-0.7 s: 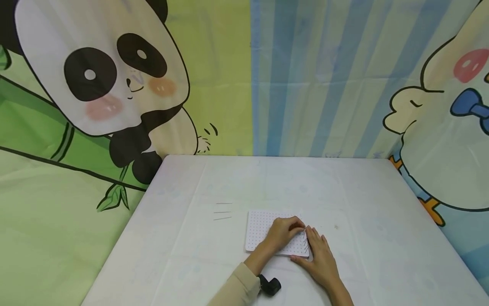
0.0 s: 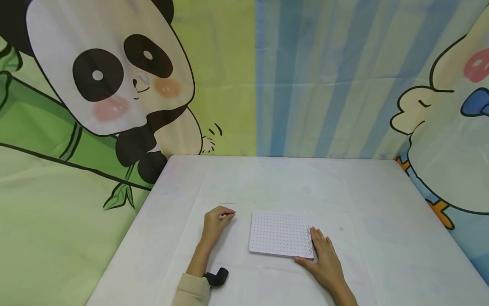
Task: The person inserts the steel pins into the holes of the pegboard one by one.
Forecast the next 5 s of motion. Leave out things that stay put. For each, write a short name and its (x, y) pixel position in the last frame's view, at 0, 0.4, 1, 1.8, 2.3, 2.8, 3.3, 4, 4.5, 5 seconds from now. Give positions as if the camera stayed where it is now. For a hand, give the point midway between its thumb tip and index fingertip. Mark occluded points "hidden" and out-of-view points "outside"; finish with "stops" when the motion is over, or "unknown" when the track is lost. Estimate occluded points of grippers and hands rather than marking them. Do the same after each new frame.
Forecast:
thin steel pin: (227, 218) (228, 218) (231, 213) (299, 219) (307, 225) stops
left hand: (234, 216) (228, 219) (234, 214) (300, 216) (309, 222) (309, 225) (296, 221) (224, 209) (228, 212) (229, 204)

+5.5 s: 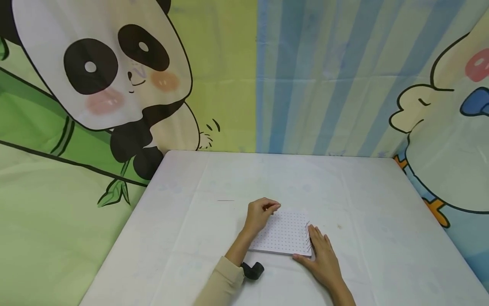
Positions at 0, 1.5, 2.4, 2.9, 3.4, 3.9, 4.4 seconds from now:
thin steel pin: (277, 207) (307, 222) (308, 221) (308, 221) (308, 221) hidden hidden
thin steel pin: (225, 201) (225, 201) (225, 201) (228, 201) (269, 202) (303, 209) (307, 216)
left hand: (277, 206) (305, 218) (230, 201) (229, 202) (269, 201) (304, 209) (306, 212)

